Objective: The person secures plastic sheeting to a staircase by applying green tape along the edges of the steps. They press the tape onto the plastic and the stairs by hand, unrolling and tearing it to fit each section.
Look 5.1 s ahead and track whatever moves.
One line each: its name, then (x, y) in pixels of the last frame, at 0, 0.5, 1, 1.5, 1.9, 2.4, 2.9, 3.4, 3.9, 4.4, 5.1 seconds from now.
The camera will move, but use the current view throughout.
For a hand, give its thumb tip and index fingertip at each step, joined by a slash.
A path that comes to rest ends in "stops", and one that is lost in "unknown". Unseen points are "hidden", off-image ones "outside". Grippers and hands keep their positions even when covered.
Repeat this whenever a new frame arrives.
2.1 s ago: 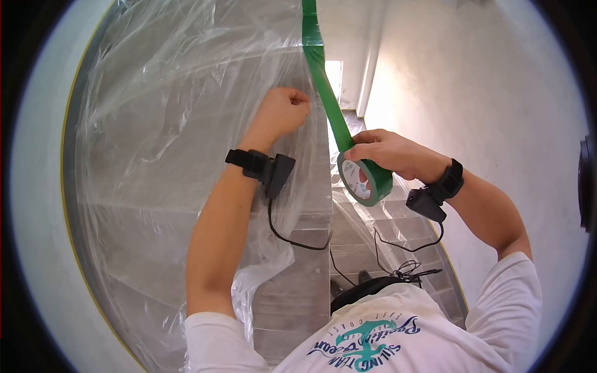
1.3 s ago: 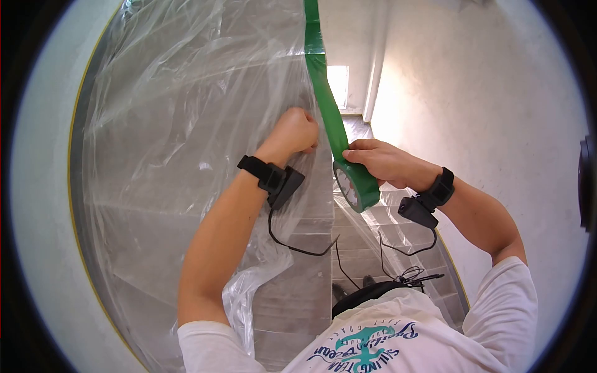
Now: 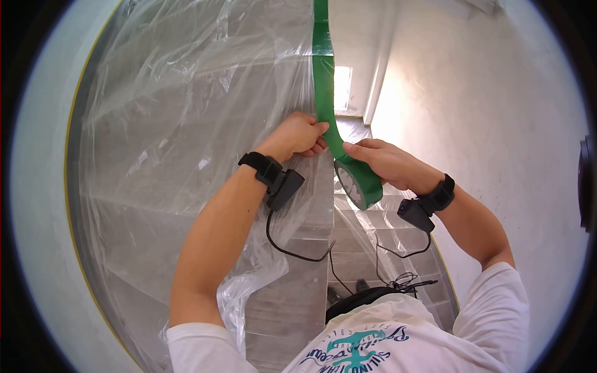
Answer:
green tape roll: (358, 183) (363, 173) (364, 167) (364, 167) (364, 167) (364, 167) (364, 167) (364, 167) (364, 167) (364, 167) (406, 167)
clear plastic sheeting: (201, 163) (205, 167) (207, 168) (210, 171) (209, 172) (210, 171) (209, 168) (208, 171) (208, 170) (205, 163) (212, 152)
right hand: (347, 147)/(354, 162) (352, 130)/(362, 158) (342, 92)/(332, 100) (328, 81)/(322, 89) (324, 102)/(322, 108) (324, 114)/(321, 111) (324, 121)/(323, 119) (327, 77)/(324, 89) (326, 120)/(325, 120) (351, 117)/(356, 117) (403, 155)/(395, 133)

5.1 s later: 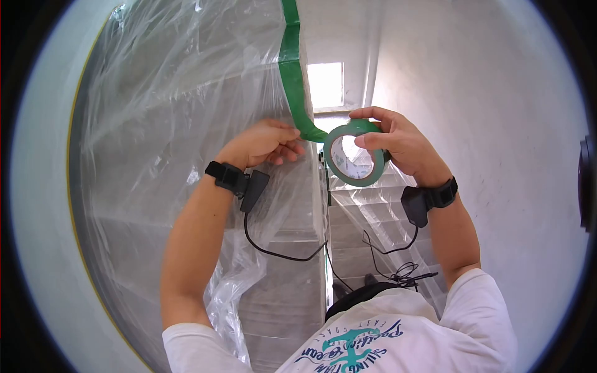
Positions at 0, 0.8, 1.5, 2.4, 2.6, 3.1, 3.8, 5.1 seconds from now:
green tape roll: (355, 153) (356, 154) (343, 166) (295, 165) (285, 159) (290, 145) (293, 143) (315, 180)
left hand: (297, 131)/(301, 140) (303, 151)/(307, 146) (346, 221)/(320, 186) (308, 202)/(294, 185) (291, 193)/(279, 173) (291, 183)/(272, 153) (297, 173)/(274, 150) (313, 171)/(307, 172)
right hand: (359, 142)/(351, 121) (361, 119)/(351, 114) (367, 128)/(343, 115) (293, 107)/(304, 113) (294, 116)/(304, 119) (298, 112)/(311, 115) (298, 111)/(320, 117) (297, 110)/(317, 116)

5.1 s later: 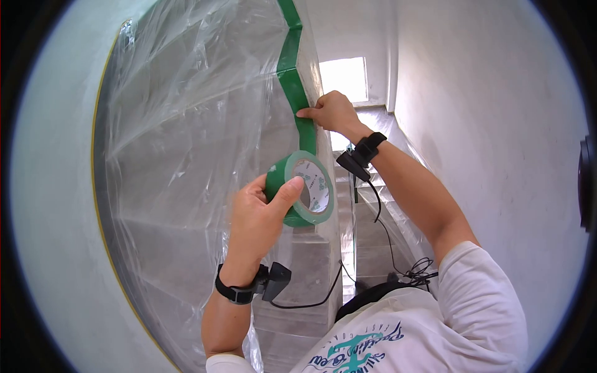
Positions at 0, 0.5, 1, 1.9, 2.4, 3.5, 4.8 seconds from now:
green tape roll: (300, 188) (303, 187) (298, 192) (297, 177) (296, 176) (299, 171) (300, 154)
left hand: (298, 180)/(298, 179) (308, 178)/(307, 178) (307, 185)/(306, 188) (302, 167)/(303, 177) (301, 166)/(300, 175) (303, 157)/(302, 169) (317, 131)/(306, 145)
right hand: (299, 116)/(320, 119) (304, 123)/(318, 128) (305, 127)/(318, 132) (306, 120)/(320, 120) (305, 120)/(320, 122) (306, 123)/(325, 119) (310, 187)/(304, 154)

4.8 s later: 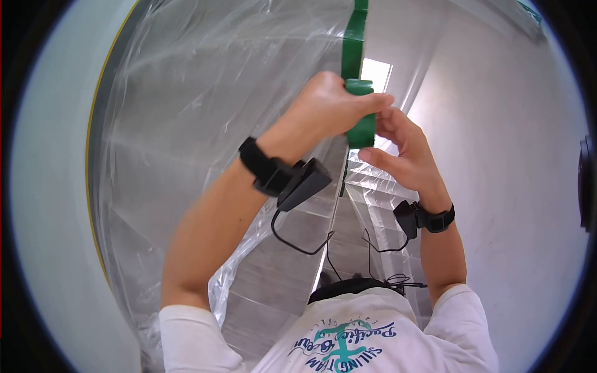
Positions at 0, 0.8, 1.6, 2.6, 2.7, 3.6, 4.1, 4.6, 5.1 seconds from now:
green tape roll: (360, 114) (367, 109) (360, 115) (341, 127) (335, 135) (290, 234) (283, 238) (296, 240) (301, 241)
clear plastic sheeting: (216, 149) (203, 182) (212, 167) (207, 184) (205, 165) stops
left hand: (390, 98)/(364, 109) (318, 184)/(310, 185) (323, 115)/(332, 108) (324, 123)/(329, 119) (328, 121)/(329, 120) (338, 113)/(332, 112) (324, 114)/(342, 109) (316, 114)/(343, 108) (331, 123)/(338, 110)
right hand: (364, 146)/(364, 116) (395, 85)/(375, 86) (382, 87)/(362, 89) (367, 93)/(348, 99) (359, 99)/(341, 105) (303, 216)/(294, 217) (291, 216)/(284, 222) (304, 223)/(295, 225) (309, 225)/(300, 228)

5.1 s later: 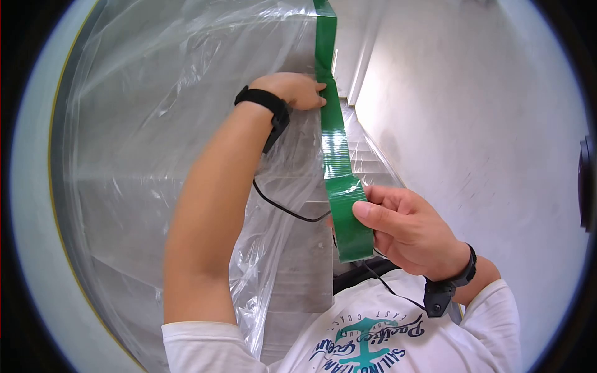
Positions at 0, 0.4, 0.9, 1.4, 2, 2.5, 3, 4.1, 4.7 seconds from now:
green tape roll: (350, 219) (336, 228) (321, 225) (317, 229) (317, 212) (311, 199) (307, 207) (319, 227) (321, 229)
left hand: (321, 100)/(322, 87) (333, 102)/(325, 78) (326, 98)/(321, 78) (317, 85)/(326, 77) (350, 141)/(332, 140) (353, 195)/(307, 160) (358, 191)/(311, 156) (357, 209)/(321, 186) (359, 208)/(322, 186)
right hand: (358, 198)/(340, 207) (356, 205)/(341, 216) (353, 204)/(338, 217) (351, 213)/(338, 221) (355, 207)/(335, 202) (338, 232)/(328, 204) (340, 67)/(350, 66) (323, 89)/(336, 79) (322, 89)/(335, 78)

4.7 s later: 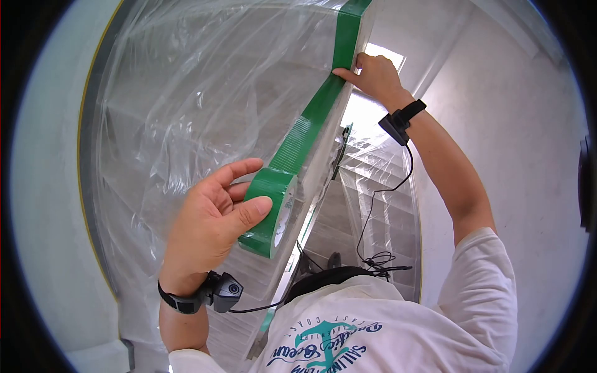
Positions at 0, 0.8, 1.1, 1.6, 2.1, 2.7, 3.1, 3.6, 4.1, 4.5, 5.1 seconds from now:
green tape roll: (267, 213) (273, 219) (274, 220) (274, 221) (278, 220) (276, 211) stops
left hand: (267, 199)/(259, 163) (274, 215)/(266, 177) unknown
right hand: (335, 73)/(359, 67) (335, 72)/(358, 68) (336, 70)/(360, 68) (336, 69)/(359, 65) (338, 69)/(363, 70) (341, 68)/(364, 75) (342, 69)/(362, 78) (340, 67)/(359, 80) (345, 68)/(360, 80) (342, 97)/(344, 77) (346, 39)/outside

